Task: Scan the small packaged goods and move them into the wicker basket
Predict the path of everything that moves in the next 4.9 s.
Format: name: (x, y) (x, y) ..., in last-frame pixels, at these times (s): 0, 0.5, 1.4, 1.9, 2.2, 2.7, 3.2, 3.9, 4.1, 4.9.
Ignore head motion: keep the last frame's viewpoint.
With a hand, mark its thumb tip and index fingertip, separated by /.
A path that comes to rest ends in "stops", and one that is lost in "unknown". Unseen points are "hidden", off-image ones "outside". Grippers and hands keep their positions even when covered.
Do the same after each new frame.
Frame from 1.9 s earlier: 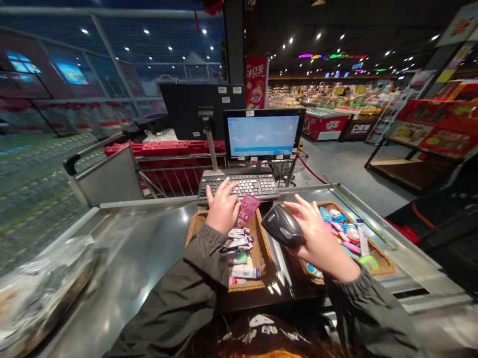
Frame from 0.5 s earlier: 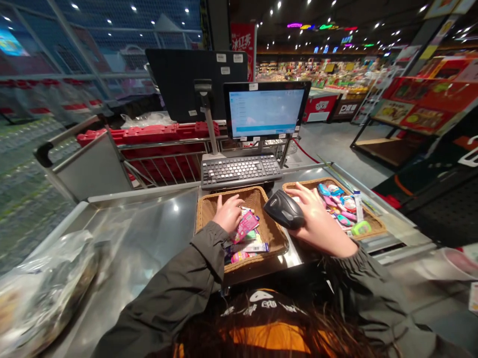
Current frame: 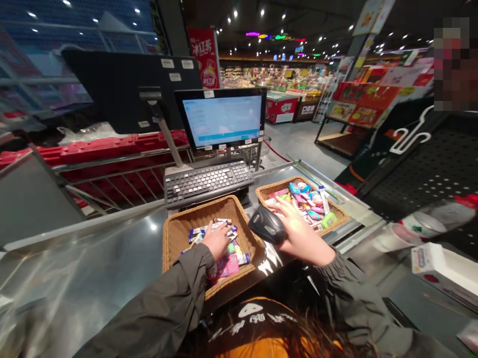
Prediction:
black handheld barcode scanner: (267, 225) (348, 202) (348, 193) (313, 194) (278, 201) (252, 210) (243, 220) (252, 214) (254, 213) (307, 200)
white and blue candy stick pack: hidden hidden hidden (272, 181) (241, 183) (215, 194) (209, 199) (224, 226) (233, 245) hidden
left hand: (227, 245)/(229, 247) (297, 217)/(293, 215) (295, 204)/(295, 203) (262, 187)/(260, 183) (229, 192)/(227, 187) (199, 206)/(197, 200) (192, 211)/(190, 204) (211, 235)/(210, 230) (220, 250)/(219, 246) (261, 229)/(261, 218)
right hand: (273, 236)/(264, 215) (346, 214)/(344, 198) (347, 206)/(346, 189) (318, 205)/(310, 190) (286, 210)/(276, 197) (260, 221)/(249, 208) (252, 230)/(240, 216) (259, 227)/(251, 212) (260, 226)/(252, 212) (309, 215)/(304, 194)

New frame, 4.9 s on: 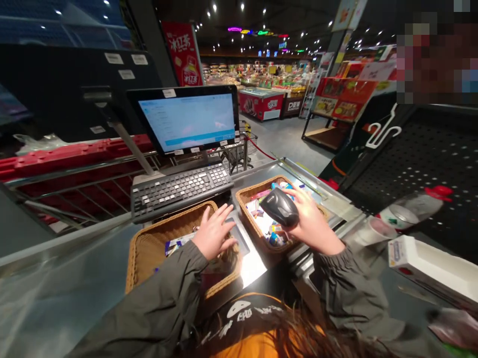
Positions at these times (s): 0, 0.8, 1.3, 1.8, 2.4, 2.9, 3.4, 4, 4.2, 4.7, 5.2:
black handheld barcode scanner: (280, 207) (331, 197) (321, 195) (258, 211) (218, 232) (221, 236) (231, 233) (240, 232) (250, 228) (299, 212) (324, 207)
spiral marshmallow lollipop: hidden hidden (269, 188) (210, 201) (173, 219) (174, 219) (182, 220) (201, 253) (209, 253) stops
left hand: (236, 240)/(236, 227) (278, 203)/(278, 208) (241, 186)/(239, 192) (158, 212)/(162, 216) (108, 235)/(118, 237) (108, 234)/(118, 235) (124, 233)/(131, 236) (172, 247)/(174, 251) (178, 248)/(180, 243) (241, 221)/(241, 215) (271, 207)/(265, 204)
right hand: (282, 222)/(277, 200) (330, 208)/(330, 188) (319, 207)/(318, 189) (264, 221)/(255, 206) (228, 244)/(216, 230) (229, 248)/(217, 233) (239, 248)/(226, 231) (247, 244)/(236, 225) (256, 241)/(247, 220) (297, 226)/(295, 204) (322, 217)/(319, 203)

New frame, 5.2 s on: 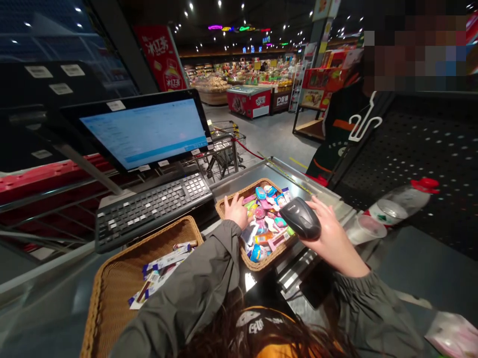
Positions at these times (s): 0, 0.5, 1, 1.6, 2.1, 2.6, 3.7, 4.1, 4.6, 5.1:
black handheld barcode scanner: (301, 218) (300, 208) (271, 214) (206, 248) (183, 265) (186, 264) (244, 231) (294, 210) (299, 205) (265, 218)
yellow candy tube: (250, 205) (250, 202) (219, 200) (141, 244) (111, 266) (141, 265) hidden hidden hidden hidden
small pink candy container: hidden hidden hidden hidden hidden hidden hidden (258, 211) (259, 210) (214, 199)
left hand: (253, 217)/(247, 214) (243, 205)/(242, 206) (201, 209)/(200, 207) (114, 263)/(118, 257) (82, 289)/(85, 282) (118, 282)/(121, 279) (202, 261)/(201, 251) (261, 218)/(255, 210) (258, 212)/(255, 208) (205, 206)/(206, 200)
right hand: (299, 231)/(296, 214) (299, 220)/(295, 204) (271, 226)/(267, 206) (215, 259)/(202, 240) (194, 280)/(178, 262) (195, 280)/(181, 261) (247, 246)/(240, 225) (292, 224)/(291, 205) (298, 217)/(296, 199) (268, 231)/(261, 208)

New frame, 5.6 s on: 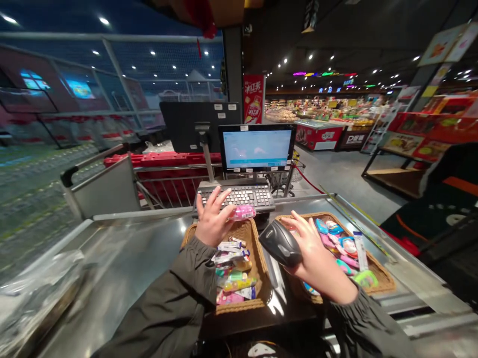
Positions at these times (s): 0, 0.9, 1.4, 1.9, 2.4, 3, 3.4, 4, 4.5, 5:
black handheld barcode scanner: (281, 243) (247, 254) (250, 251) (247, 252) (269, 254) (393, 268) (393, 262) (386, 257) (326, 256) (265, 258)
small pink candy container: (243, 212) (218, 219) (218, 225) (205, 245) (205, 251) (204, 257) stops
flat blue candy box: hidden hidden hidden hidden hidden hidden hidden (327, 217) (280, 213) (234, 222)
left hand: (235, 216)/(235, 210) (206, 225)/(207, 218) (208, 232)/(208, 225) (202, 247)/(204, 243) (227, 244)/(228, 234) (313, 232)/(312, 225) (327, 223)/(328, 223) (322, 215)/(325, 213) (273, 212)/(276, 209) (222, 225)/(228, 220)
right hand: (287, 255)/(278, 235) (253, 268)/(245, 247) (255, 268)/(248, 249) (252, 267)/(246, 248) (274, 271)/(268, 248) (389, 282)/(388, 261) (391, 274)/(388, 252) (382, 266)/(382, 247) (330, 265)/(321, 240) (274, 269)/(262, 248)

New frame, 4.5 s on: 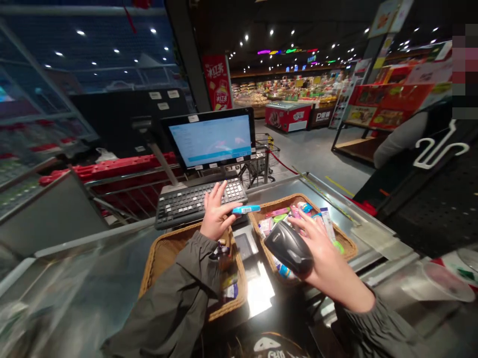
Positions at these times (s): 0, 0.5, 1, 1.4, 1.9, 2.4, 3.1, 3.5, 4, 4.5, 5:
black handheld barcode scanner: (288, 248) (225, 267) (207, 276) (210, 272) (209, 274) (226, 268) (325, 242) (323, 234) (320, 231) (304, 234) (252, 249)
flat blue candy box: (246, 209) (199, 229) (188, 237) (189, 242) (182, 281) (172, 298) stops
white rectangular candy box: hidden hidden hidden hidden hidden hidden hidden hidden hidden (255, 207) (207, 221)
left hand: (236, 211)/(240, 205) (179, 239)/(187, 230) (165, 247)/(174, 237) (173, 250)/(179, 242) (172, 285)/(176, 276) (186, 276)/(190, 264) (265, 222)/(265, 220) (274, 227)/(271, 220) (271, 221)/(274, 220) (242, 219)/(257, 214) (192, 237)/(204, 235)
right hand: (293, 257)/(283, 232) (235, 277)/(221, 257) (217, 289)/(201, 265) (219, 287)/(205, 264) (218, 289)/(205, 267) (233, 283)/(223, 261) (323, 257)/(319, 230) (324, 246)/(318, 225) (323, 242)/(316, 221) (305, 248)/(298, 223) (260, 258)/(247, 238)

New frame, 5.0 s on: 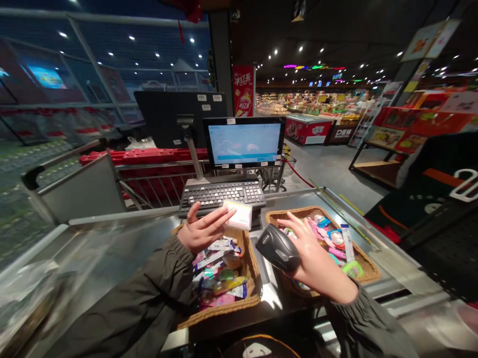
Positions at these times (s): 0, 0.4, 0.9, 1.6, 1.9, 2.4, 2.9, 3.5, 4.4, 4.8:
black handheld barcode scanner: (278, 249) (252, 253) (241, 258) (234, 260) (228, 263) (251, 264) (343, 265) (389, 268) (382, 260) (370, 260)
white rectangular candy box: (238, 215) (216, 223) (206, 224) (199, 244) (194, 267) hidden hidden hidden (208, 264) (208, 264)
small round pink and white candy: hidden hidden hidden hidden hidden hidden hidden hidden (316, 220) (306, 214)
left hand: (223, 226)/(233, 226) (199, 235)/(206, 237) (188, 238)/(195, 239) (182, 253)/(191, 252) (187, 269)/(192, 269) (211, 268)/(212, 253) (283, 253)/(280, 241) (329, 236)/(322, 236) (326, 234)/(324, 235) (302, 208)/(301, 214)
right hand: (285, 258)/(273, 237) (261, 265)/(249, 245) (251, 272)/(238, 251) (241, 276)/(232, 252) (237, 277)/(226, 257) (255, 277)/(249, 252) (342, 280)/(338, 254) (394, 285)/(385, 262) (387, 276)/(379, 255) (372, 272)/(366, 249)

